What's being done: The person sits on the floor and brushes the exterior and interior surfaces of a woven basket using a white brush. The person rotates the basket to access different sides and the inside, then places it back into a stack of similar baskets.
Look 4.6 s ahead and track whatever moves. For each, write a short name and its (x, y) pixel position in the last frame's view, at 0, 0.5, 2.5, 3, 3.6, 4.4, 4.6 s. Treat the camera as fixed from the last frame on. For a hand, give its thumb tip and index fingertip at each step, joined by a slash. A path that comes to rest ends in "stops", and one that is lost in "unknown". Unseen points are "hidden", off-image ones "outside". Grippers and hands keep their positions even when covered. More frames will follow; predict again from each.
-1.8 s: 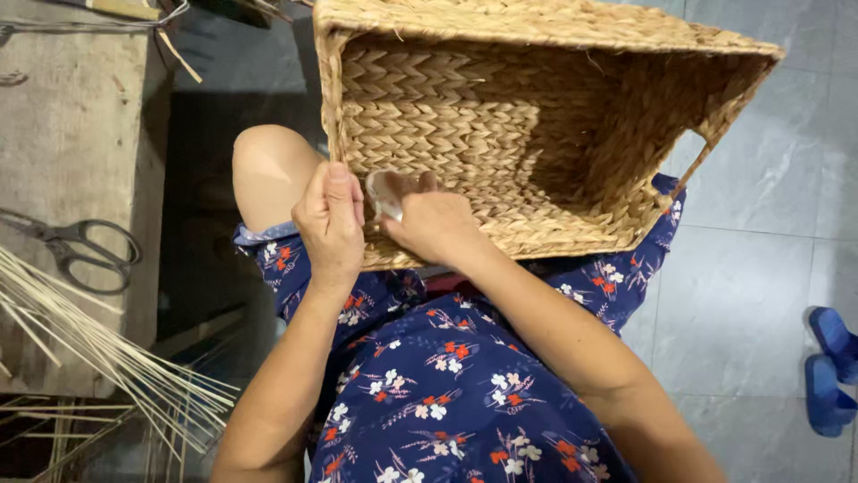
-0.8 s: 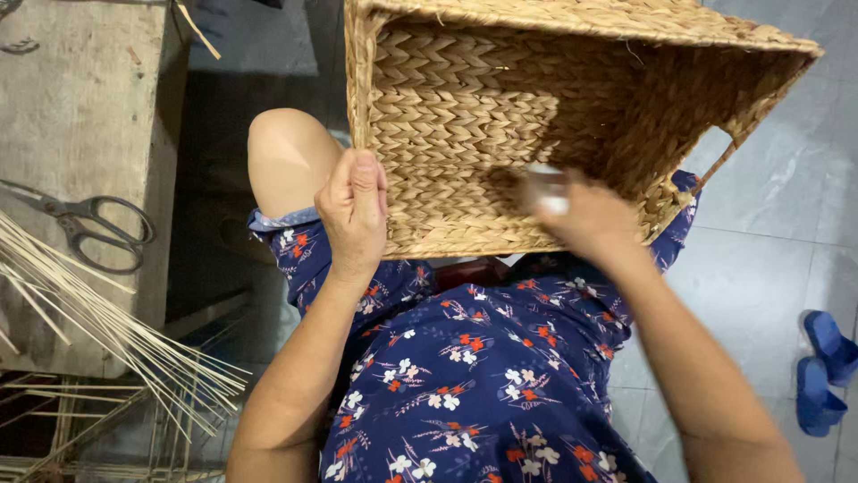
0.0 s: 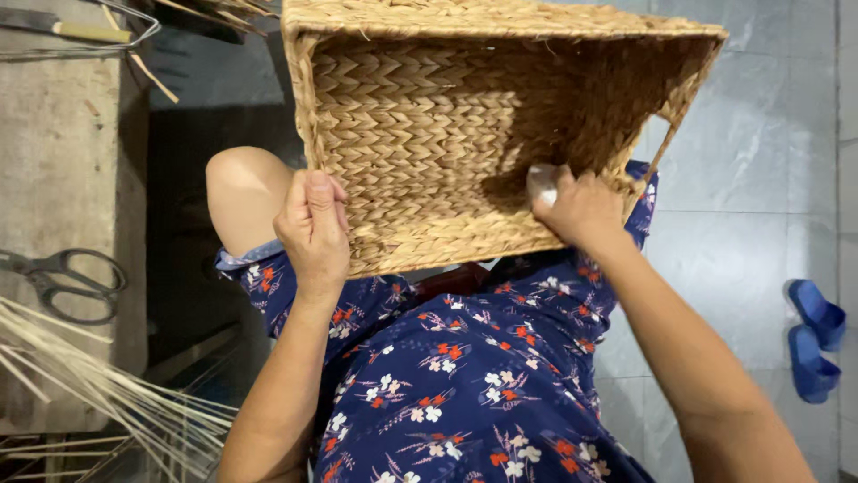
large woven basket: (483, 134) (485, 131) (469, 119) (449, 118) (462, 127) (483, 143) (474, 142)
white oval brush: (543, 185) (493, 189) (568, 168) (538, 186) (537, 156) (397, 224) (473, 198)
left hand: (314, 175)/(336, 201) (335, 184)/(332, 168) (317, 142)/(316, 49) (348, 73)/outside (357, 107)/(249, 13) (364, 118)/(307, 59) (360, 126)/(298, 62)
right hand: (528, 198)/(561, 170) (491, 211)/(512, 178) (567, 204)/(592, 135) (536, 224)/(565, 153) (523, 191)/(570, 130) (393, 249)/(397, 202) (463, 211)/(492, 191)

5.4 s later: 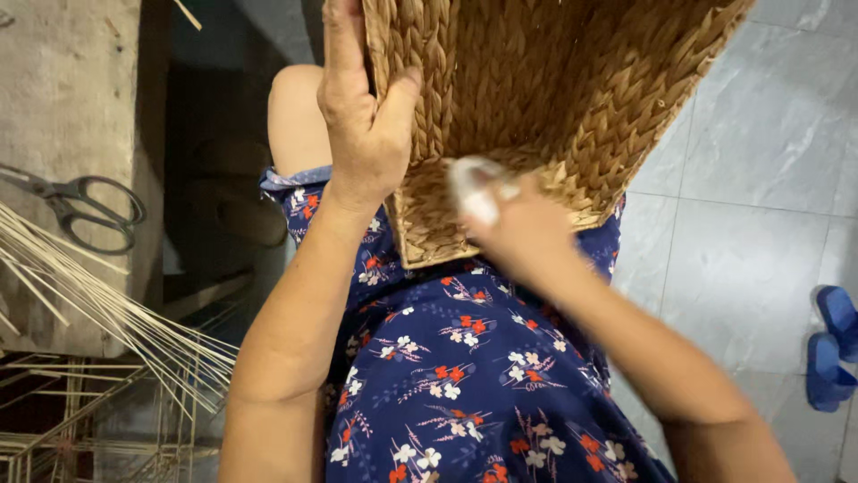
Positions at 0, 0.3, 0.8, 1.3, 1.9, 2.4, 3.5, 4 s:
large woven basket: (530, 101) (517, 97) (525, 12) (521, 34) (521, 39) (535, 2) (531, 76) (527, 71)
white oval brush: (479, 188) (490, 186) (463, 165) (424, 190) (475, 178) (515, 139) (464, 162) (434, 163)
left hand: (403, 69)/outside (396, 84)/outside (406, 97)/outside (410, 101)/outside (412, 107)/outside (406, 152)/(379, 69) outside (304, 118)/outside
right hand: (471, 215)/(497, 185) (479, 217)/(505, 183) (458, 184)/(451, 156) (430, 217)/(424, 183) (475, 205)/(458, 167) (512, 161)/(530, 118) (467, 175)/(476, 130) (438, 180)/(451, 161)

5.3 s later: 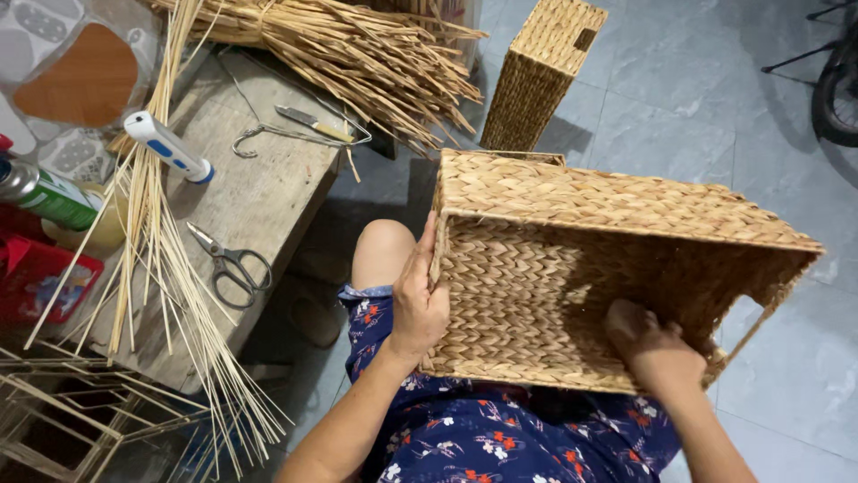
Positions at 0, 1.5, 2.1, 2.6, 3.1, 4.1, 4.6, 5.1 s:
large woven basket: (610, 275) (601, 278) (609, 283) (605, 276) (591, 273) (597, 274) (579, 280) (573, 281)
white oval brush: (629, 326) (547, 310) (466, 326) (583, 322) (598, 309) (608, 240) (560, 244) (528, 259)
right hand: (623, 341)/(613, 308) (547, 334)/(534, 311) (469, 348)/(487, 315) (579, 336)/(605, 314) (590, 323)/(603, 303) (587, 249)/(630, 244) (552, 263)/(583, 256) (508, 265)/(534, 270)

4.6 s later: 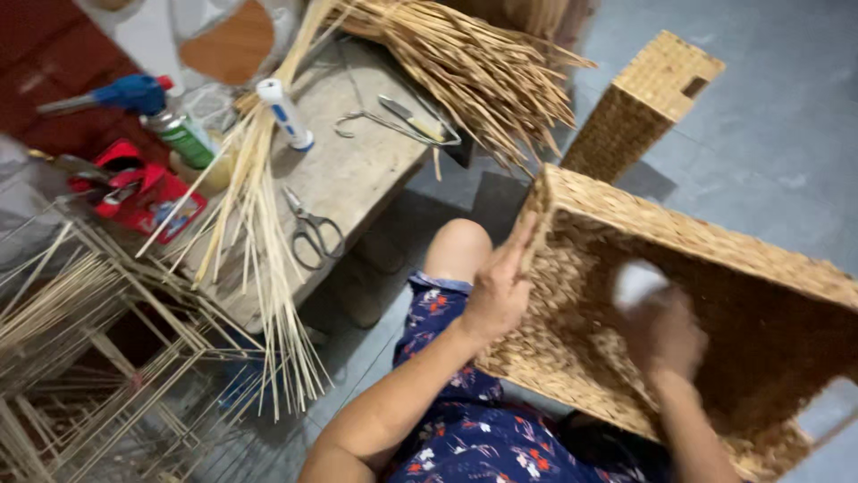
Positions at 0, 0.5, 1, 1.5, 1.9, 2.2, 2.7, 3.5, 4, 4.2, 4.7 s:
large woven basket: (677, 322) (672, 321) (675, 326) (685, 324) (697, 331) (696, 325) (678, 317) (688, 325) (702, 324) (693, 316) (627, 305)
white oval brush: (639, 287) (603, 294) (674, 333) (577, 296) (686, 312) (643, 289) (667, 280) (689, 349) (619, 269) (724, 302) (577, 267)
left hand: (517, 276)/(529, 213) (518, 275)/(533, 214) (516, 279)/(532, 218) (520, 280)/(533, 219) (518, 289)/(534, 226) (524, 289)/(540, 225) (520, 285)/(533, 219) (527, 289)/(542, 225) (531, 289)/(545, 223) (528, 289)/(542, 225) (530, 276)/(533, 212)
right hand: (626, 304)/(661, 305) (582, 295)/(606, 306) (685, 360)/(672, 329) (550, 318)/(587, 283) (657, 325)/(704, 314) (624, 303)/(667, 308) (650, 305)/(676, 295) (668, 348)/(750, 344) (598, 296)/(628, 266) (690, 306)/(738, 301) (573, 280)/(596, 251)

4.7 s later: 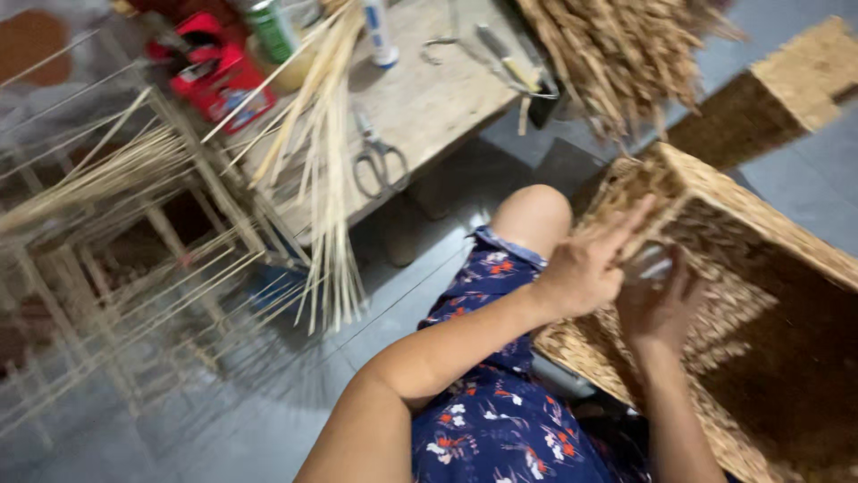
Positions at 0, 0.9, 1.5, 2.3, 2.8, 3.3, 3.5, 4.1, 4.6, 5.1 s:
large woven basket: (724, 322) outside outside outside outside outside outside outside stops
white oval brush: (650, 267) (624, 273) (690, 328) outside (800, 364) (775, 353) (773, 355) (781, 340) (772, 340) outside
small woven basket: hidden hidden hidden hidden (675, 278) (675, 278) (675, 278) (675, 278) (674, 278) (713, 269)
left hand: (611, 264)/(646, 195) (616, 265)/(649, 199) (624, 287)/(673, 219) (620, 243)/(633, 205) (773, 145)/(760, 149) (788, 119)/(741, 119) (797, 120)/(744, 115) (582, 292)/(569, 265) (581, 311)/(575, 293) (606, 293)/(597, 286)
right hand: (641, 278)/(679, 255) (599, 284)/(644, 256) (673, 334)/(745, 325) outside (817, 373)/(836, 368) (795, 358)/(806, 359) (792, 359)/(801, 360) (800, 346)/(811, 341) (789, 345)/(804, 342) outside

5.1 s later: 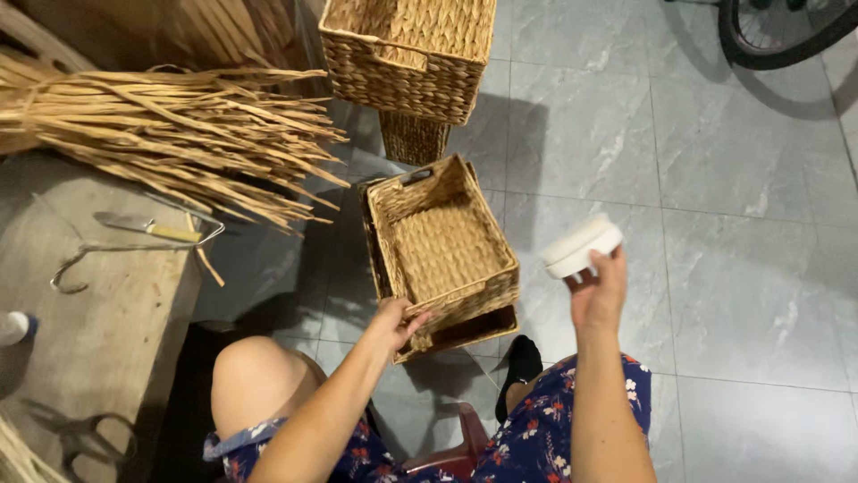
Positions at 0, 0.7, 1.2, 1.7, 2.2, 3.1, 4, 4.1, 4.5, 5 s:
white oval brush: (582, 247) (704, 310) (648, 396) (607, 401) (340, 451) (330, 439) (366, 466) (453, 448) (447, 437) (529, 383)
small woven basket: (442, 246) (496, 433) (464, 397) (429, 465) (441, 475) (429, 475) (416, 466) (408, 475) (405, 474) outside
left hand: (411, 303)/(405, 297) (327, 390)/(354, 365) (298, 296)/(310, 290) (304, 349)/(328, 346) (313, 346)/(329, 364) (307, 342)/(323, 368) (306, 341)/(324, 363) (304, 345)/(323, 365) (301, 343)/(320, 366) (295, 354)/(319, 375)
right hand: (594, 259)/(606, 232) (756, 331)/(716, 270) (690, 405)/(662, 354) (620, 410)/(639, 351) (342, 469)/(342, 420) (327, 457)/(328, 408) outside/(370, 440) (448, 457)/(461, 414) (436, 447)/(458, 405) (512, 394)/(545, 353)

